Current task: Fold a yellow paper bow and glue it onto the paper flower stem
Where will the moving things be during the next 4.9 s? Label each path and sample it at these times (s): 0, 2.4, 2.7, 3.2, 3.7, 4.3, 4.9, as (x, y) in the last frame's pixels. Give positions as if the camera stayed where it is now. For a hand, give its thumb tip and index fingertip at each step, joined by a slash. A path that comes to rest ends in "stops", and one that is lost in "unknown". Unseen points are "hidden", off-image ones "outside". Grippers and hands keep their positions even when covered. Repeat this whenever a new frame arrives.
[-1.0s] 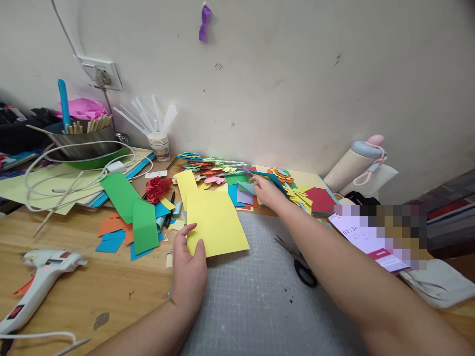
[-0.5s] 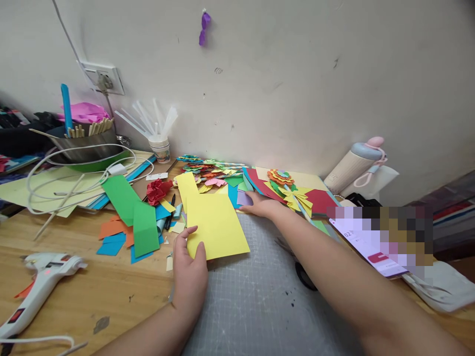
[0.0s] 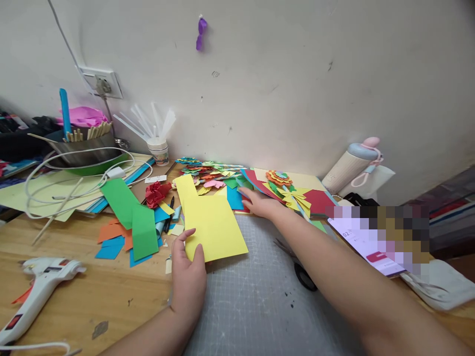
bright yellow paper sheet: (214, 227) (218, 274) stops
left hand: (200, 243)/(194, 230) (233, 178)/(230, 179) (235, 185)/(235, 188) (234, 195)/(232, 193) (240, 190)/(239, 190) (247, 191)/(245, 193) (239, 196)/(236, 192)
right hand: (243, 202)/(242, 196) (239, 209)/(238, 203) (240, 205)/(241, 197) (248, 191)/(249, 188) (247, 192)/(248, 188) stops

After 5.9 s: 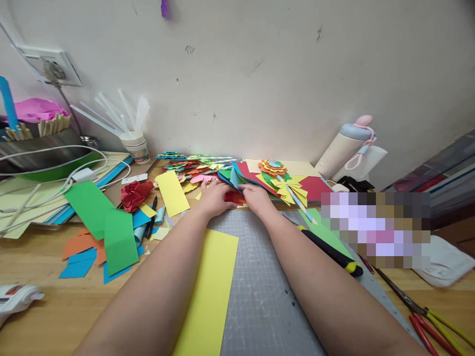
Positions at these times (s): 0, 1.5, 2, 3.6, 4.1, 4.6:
red paper strip: (235, 198) (243, 216) (230, 203) (230, 185) (230, 185) (232, 176)
left hand: (237, 205)/(237, 193) (225, 171)/(221, 173) (213, 164)/(213, 167) (227, 182)/(227, 183) (220, 173)/(221, 175) (209, 168)/(218, 173)
right hand: (237, 186)/(237, 184) (235, 180)/(226, 188) (225, 197)/(222, 194) (236, 187)/(237, 189) (235, 200)/(236, 203) (232, 195)/(231, 192)

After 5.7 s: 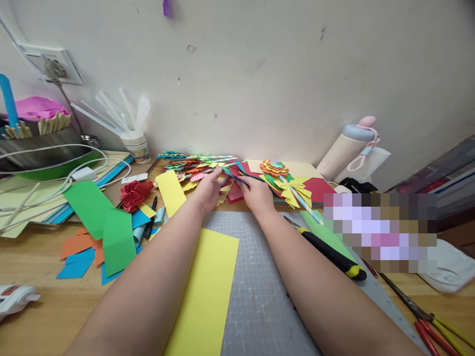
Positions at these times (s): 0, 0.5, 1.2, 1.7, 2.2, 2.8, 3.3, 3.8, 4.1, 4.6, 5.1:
left hand: (222, 167)/(230, 170) (218, 188)/(213, 185) (253, 200)/(250, 186) (229, 180)/(228, 177) (229, 169)/(227, 165) (230, 169)/(228, 167) unknown
right hand: (241, 184)/(237, 177) (242, 179)/(244, 181) (244, 178)/(245, 182) (244, 178)/(246, 178) (245, 179)/(246, 179) (244, 180)/(246, 179) (242, 184)/(244, 182) (240, 186)/(241, 184) (240, 186)/(242, 184) (237, 188)/(239, 186) (255, 177)/(249, 175)

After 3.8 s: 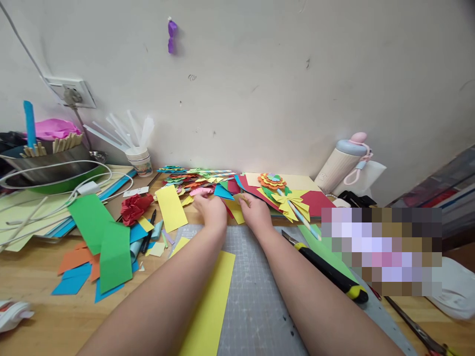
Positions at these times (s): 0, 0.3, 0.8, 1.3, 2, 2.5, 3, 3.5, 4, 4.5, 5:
stack of colored paper sheets: (260, 188) (260, 188) (260, 188) (265, 187) (267, 179) (269, 188) stops
small pale yellow paper piece: hidden hidden hidden hidden (240, 202) (232, 201) (228, 195) (229, 198) (230, 195) (240, 206) (237, 204)
left hand: (218, 186)/(212, 183) (201, 184)/(201, 175) (198, 185)/(200, 180) (234, 202)/(231, 194) (240, 217)/(236, 222) (229, 203)/(227, 207) (223, 195)/(220, 198) (225, 197)/(221, 202) (213, 185)/(213, 190) (234, 214)/(231, 214) (237, 219)/(237, 211)
right hand: (238, 200)/(240, 198) (238, 200)/(240, 197) (235, 202)/(237, 199) (252, 191)/(247, 189) (262, 184)/(263, 181) (255, 204)/(257, 201) (257, 197)/(260, 195) (256, 199)/(259, 197) (253, 202)/(254, 197) (254, 207)/(254, 202) (256, 199)/(258, 196)

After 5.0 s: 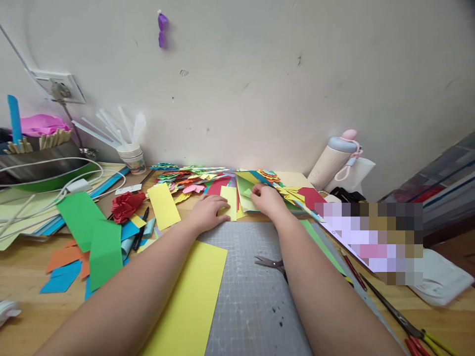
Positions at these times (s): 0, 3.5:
large pale yellow paper sheet: (247, 197) outside
stack of colored paper sheets: (263, 182) (270, 207)
right hand: (249, 196)/(251, 193) outside

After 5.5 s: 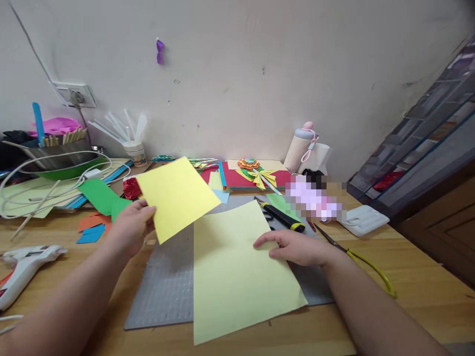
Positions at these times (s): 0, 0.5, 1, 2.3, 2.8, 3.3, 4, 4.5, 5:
bright yellow paper sheet: (177, 197) (224, 171) hidden (239, 173) stops
large pale yellow paper sheet: (239, 269) (233, 261) (233, 248) (198, 214) (197, 217) (196, 220) (207, 238) (208, 245) (206, 241)
small black scissors: hidden (266, 217) (266, 217) (260, 224) (296, 205) (282, 201) stops
black and yellow utility knife: (282, 217) (282, 217) (282, 217) (282, 217) (282, 217) (268, 209) (260, 208) (266, 212) (266, 212)
left hand: (155, 204)/(156, 197) (215, 162)/(212, 162) unknown
right hand: (274, 255)/(257, 248) (270, 252)/(252, 246) (269, 249)/(251, 243) (267, 228)/(261, 218) (295, 206)/(294, 201) (274, 216)/(272, 208) (270, 213)/(268, 204) (236, 253)/(227, 233) (243, 220)/(244, 206)

